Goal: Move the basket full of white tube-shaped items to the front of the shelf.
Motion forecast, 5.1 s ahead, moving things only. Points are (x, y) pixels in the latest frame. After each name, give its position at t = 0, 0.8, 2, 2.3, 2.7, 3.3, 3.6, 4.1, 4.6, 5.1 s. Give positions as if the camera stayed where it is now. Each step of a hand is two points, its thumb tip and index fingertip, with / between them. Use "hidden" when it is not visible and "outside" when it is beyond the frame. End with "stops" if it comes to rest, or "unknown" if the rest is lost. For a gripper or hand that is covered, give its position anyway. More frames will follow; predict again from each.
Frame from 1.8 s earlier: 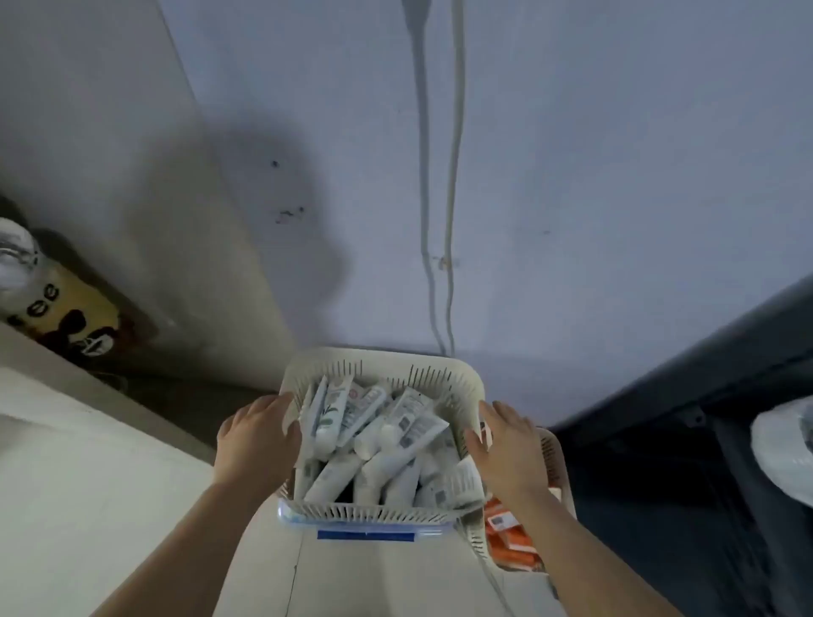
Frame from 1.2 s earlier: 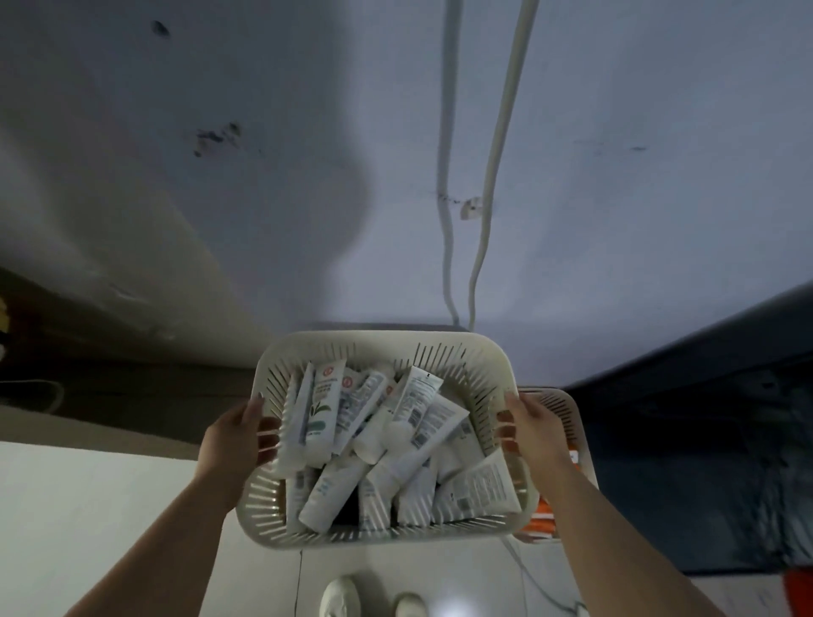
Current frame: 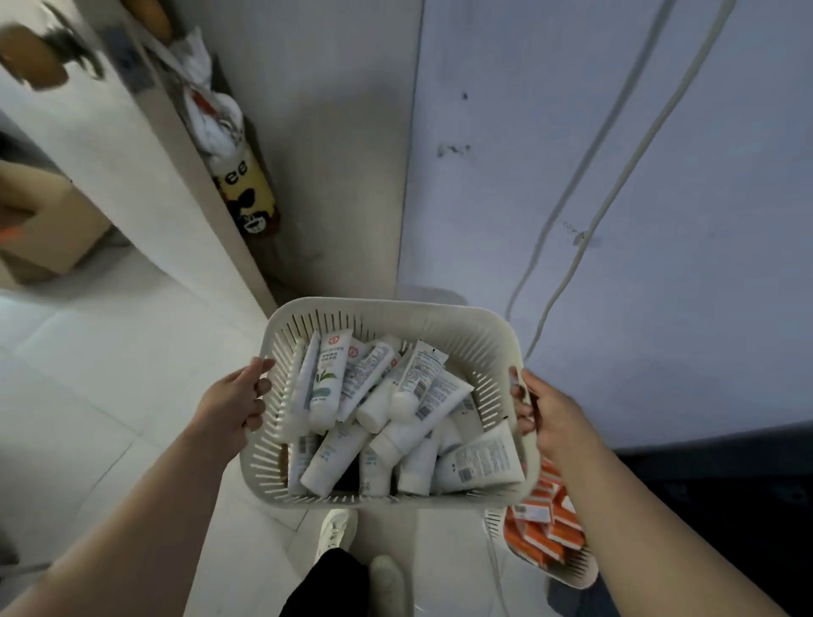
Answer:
white slotted plastic basket: (387, 402) (92, 604) hidden hidden hidden hidden hidden hidden hidden hidden
white tube with green leaf print: (329, 378) outside hidden hidden hidden hidden hidden hidden hidden hidden
white tube with green leaf print: (417, 379) (96, 556) hidden hidden hidden hidden hidden hidden hidden hidden
left hand: (260, 357)/(276, 361) outside unknown
right hand: (516, 373)/(507, 374) (213, 421)/(206, 438) unknown

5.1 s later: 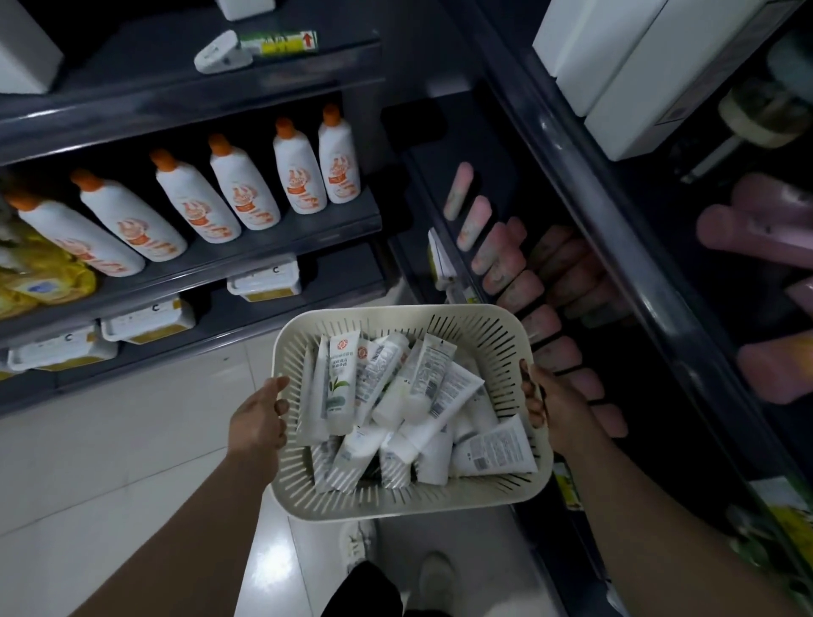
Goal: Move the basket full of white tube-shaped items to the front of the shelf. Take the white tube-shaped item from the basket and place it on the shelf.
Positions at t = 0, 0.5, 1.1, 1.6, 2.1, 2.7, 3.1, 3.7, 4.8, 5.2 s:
white tube with green leaf print: (342, 380) (340, 380) (348, 347) (359, 354) (322, 360) (328, 326) (483, 354) hidden hidden hidden
white tube with green leaf print: (428, 378) (428, 376) (428, 362) (428, 368) (428, 362) (480, 346) (722, 491) hidden hidden hidden
left hand: (270, 379)/(289, 379) (295, 352)/(272, 330) (357, 352)/(336, 324) (365, 371)/(348, 343) (330, 350)/(317, 324) (348, 317)/(345, 274) (570, 376)/(547, 236) unknown
right hand: (530, 367)/(519, 368) (488, 347)/(507, 326) (425, 354)/(440, 328) (425, 357)/(434, 334) (408, 365)/(446, 337) (456, 358)/(482, 320) (741, 400)/(696, 404) unknown

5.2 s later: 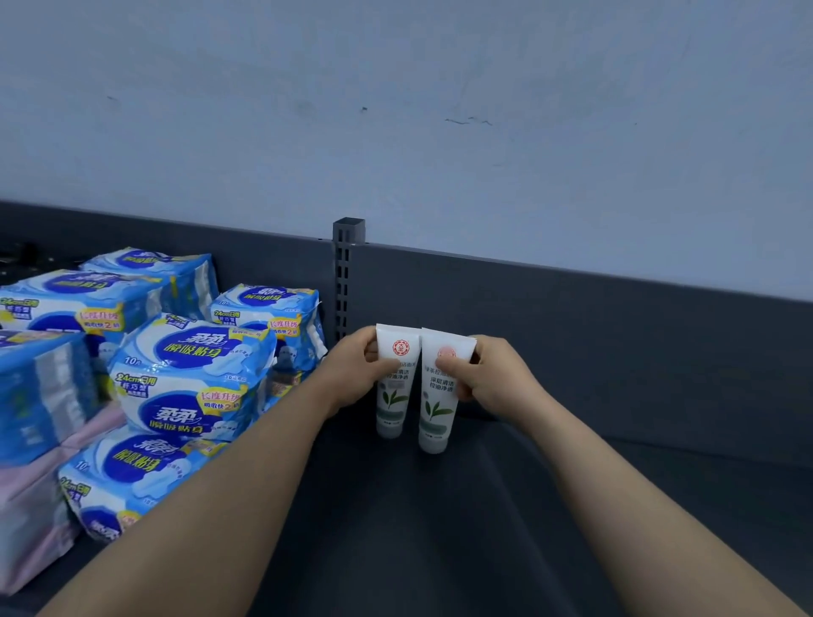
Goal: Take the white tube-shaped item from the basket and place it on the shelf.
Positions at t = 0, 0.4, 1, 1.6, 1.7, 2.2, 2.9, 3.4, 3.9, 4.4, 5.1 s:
white tube with green leaf print: (395, 379) (396, 354) stops
white tube with green leaf print: (441, 389) (408, 403) (411, 391) stops
left hand: (396, 364)/(396, 337) (369, 345)/(360, 303) (361, 350)/(349, 298) outside outside unknown
right hand: (440, 356)/(452, 370) (410, 367)/(422, 378) (420, 362)/(448, 321) (26, 517)/(108, 405) outside unknown

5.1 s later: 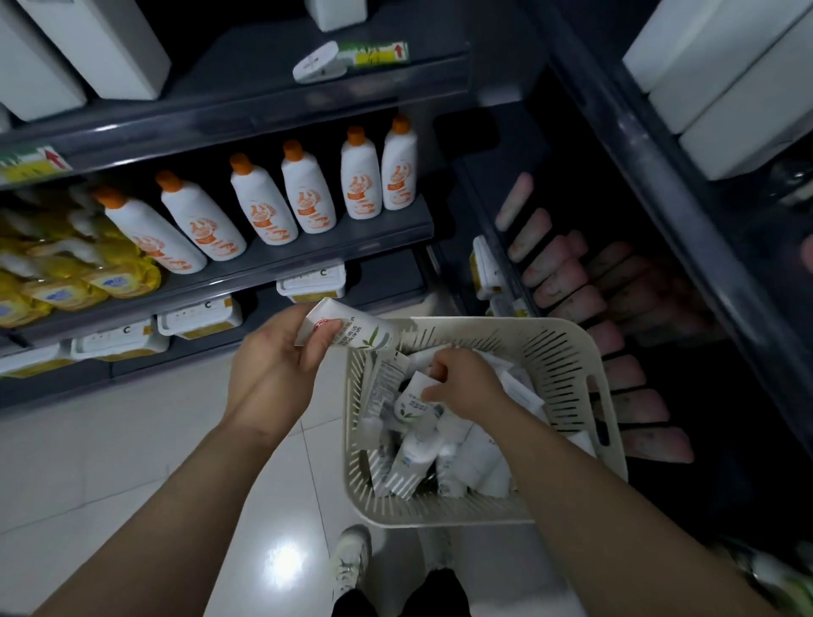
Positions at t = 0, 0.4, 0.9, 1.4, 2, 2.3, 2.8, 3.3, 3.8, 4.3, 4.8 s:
white tube with green leaf print: (352, 329) (483, 306) hidden hidden hidden hidden hidden hidden hidden hidden hidden
white tube with green leaf print: (414, 399) (599, 392) hidden hidden hidden hidden hidden hidden hidden hidden hidden
left hand: (335, 318)/(334, 317) (497, 275)/(478, 251) unknown
right hand: (424, 394)/(441, 384) (614, 372)/(670, 389) unknown

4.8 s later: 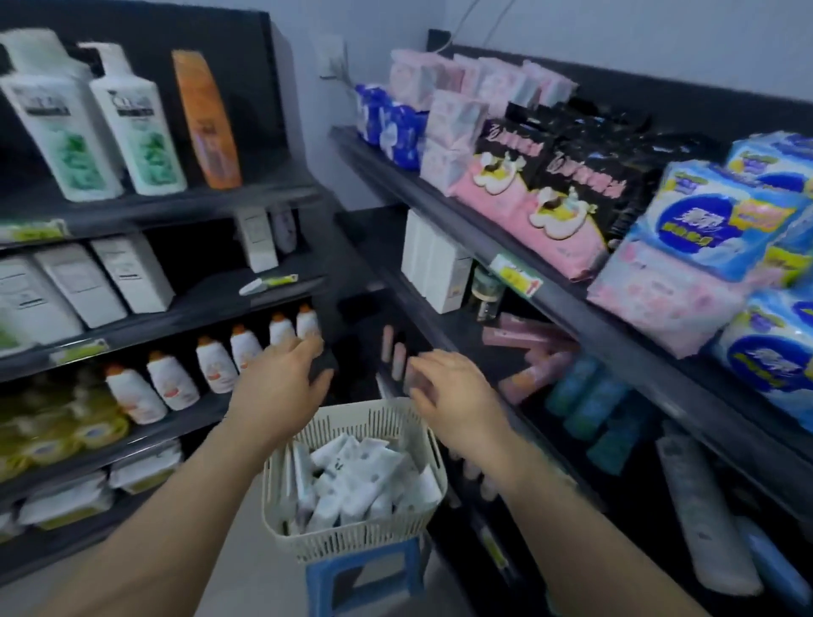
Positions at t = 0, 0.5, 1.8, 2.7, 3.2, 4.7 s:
white tube with green leaf print: hidden (290, 457) (297, 449) (292, 393) (343, 325) outside
white tube with green leaf print: hidden (319, 437) (333, 474) (341, 426) (402, 380) hidden
left hand: (331, 369)/(323, 346) (290, 421)/(285, 407) (296, 437)/(291, 437) (294, 381)/(288, 385) (349, 321)/(357, 307) outside
right hand: (417, 389)/(412, 367) (349, 416)/(349, 404) (344, 455)/(337, 442) (352, 410)/(353, 408) (413, 367)/(414, 363) unknown

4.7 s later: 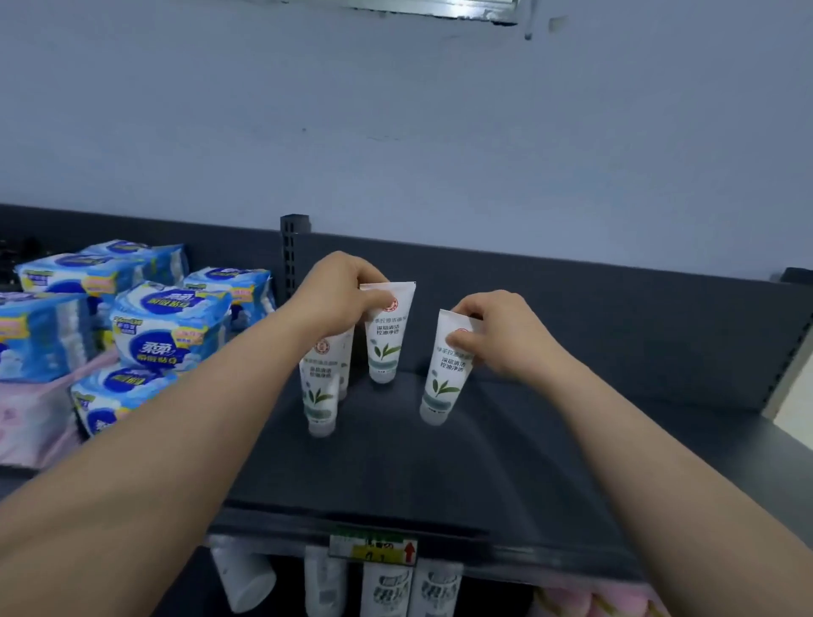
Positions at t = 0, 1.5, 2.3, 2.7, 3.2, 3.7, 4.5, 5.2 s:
white tube with green leaf print: (448, 366) (389, 364) (393, 359) (393, 359) (393, 359) hidden hidden hidden
left hand: (395, 298)/(395, 295) (361, 262)/(362, 252) (340, 286)/(332, 262) (224, 408)/(206, 375) outside unknown
right hand: (454, 335)/(449, 330) (385, 326)/(380, 319) (397, 313)/(395, 287) (305, 406)/(299, 371) outside outside outside outside

